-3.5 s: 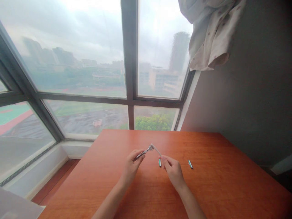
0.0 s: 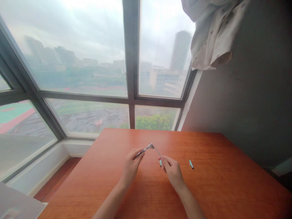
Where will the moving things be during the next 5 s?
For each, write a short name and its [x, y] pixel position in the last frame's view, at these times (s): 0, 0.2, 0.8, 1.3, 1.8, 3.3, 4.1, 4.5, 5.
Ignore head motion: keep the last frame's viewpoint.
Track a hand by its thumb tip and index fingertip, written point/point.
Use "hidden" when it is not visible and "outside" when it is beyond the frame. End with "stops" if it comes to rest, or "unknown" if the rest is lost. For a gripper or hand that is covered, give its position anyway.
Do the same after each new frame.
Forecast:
silver razor handle: [141, 153] [140, 151] [143, 155] [142, 154] [145, 156] [144, 156] [145, 157] [146, 156] [150, 159]
white toothbrush: [162, 159] [163, 159] [163, 157] [165, 154] [182, 157] [187, 166] stops
razor blade cartridge: [161, 163] [161, 163] [161, 163] [161, 163] [161, 163] [160, 162] [161, 161] [160, 154] [161, 153]
left hand: [144, 154]/[146, 151] [143, 153]/[144, 150] [145, 152]/[149, 151] [144, 152]/[147, 151] [147, 155]/[150, 154] [147, 155]/[150, 154] [148, 156]/[150, 155] [149, 157]/[150, 156] [153, 161]/[155, 159]
right hand: [163, 157]/[158, 161] [162, 158]/[157, 160] [162, 158]/[158, 162] [165, 155]/[162, 156] [180, 154]/[179, 159] [164, 164]/[162, 158] [163, 165]/[161, 165] [160, 157]/[158, 154] [163, 157]/[159, 151]

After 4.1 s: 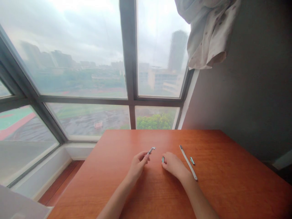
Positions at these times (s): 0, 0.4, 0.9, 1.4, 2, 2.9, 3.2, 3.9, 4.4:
silver razor handle: [147, 156] [148, 155] [153, 157] [153, 157] [153, 157] [153, 158] [153, 158] [152, 158] [154, 161]
razor blade cartridge: [163, 159] [162, 153] [163, 151] [162, 152] [162, 152] [161, 153] [161, 153] [160, 152] [160, 150]
left hand: [151, 155]/[152, 154] [151, 155]/[152, 155] [156, 159]/[157, 158] [156, 159]/[158, 158] [156, 160]/[157, 159] [155, 160]/[158, 159] [155, 161]/[158, 160] [154, 160]/[157, 159] [157, 160]/[159, 163]
right hand: [165, 163]/[164, 164] [162, 155]/[160, 153] [165, 155]/[161, 149] [164, 156]/[160, 149] [165, 156]/[160, 149] [164, 157]/[160, 149] [163, 158]/[160, 149] [162, 157]/[159, 149] [155, 158]/[154, 159]

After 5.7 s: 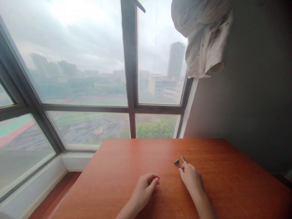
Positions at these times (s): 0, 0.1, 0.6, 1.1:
left hand: [159, 180]/[161, 183] [159, 180]/[161, 183] [157, 179]/[159, 172] [156, 180]/[158, 187]
right hand: [181, 169]/[181, 172] [182, 169]/[182, 172] [164, 167]/[163, 171] [152, 175]/[153, 189]

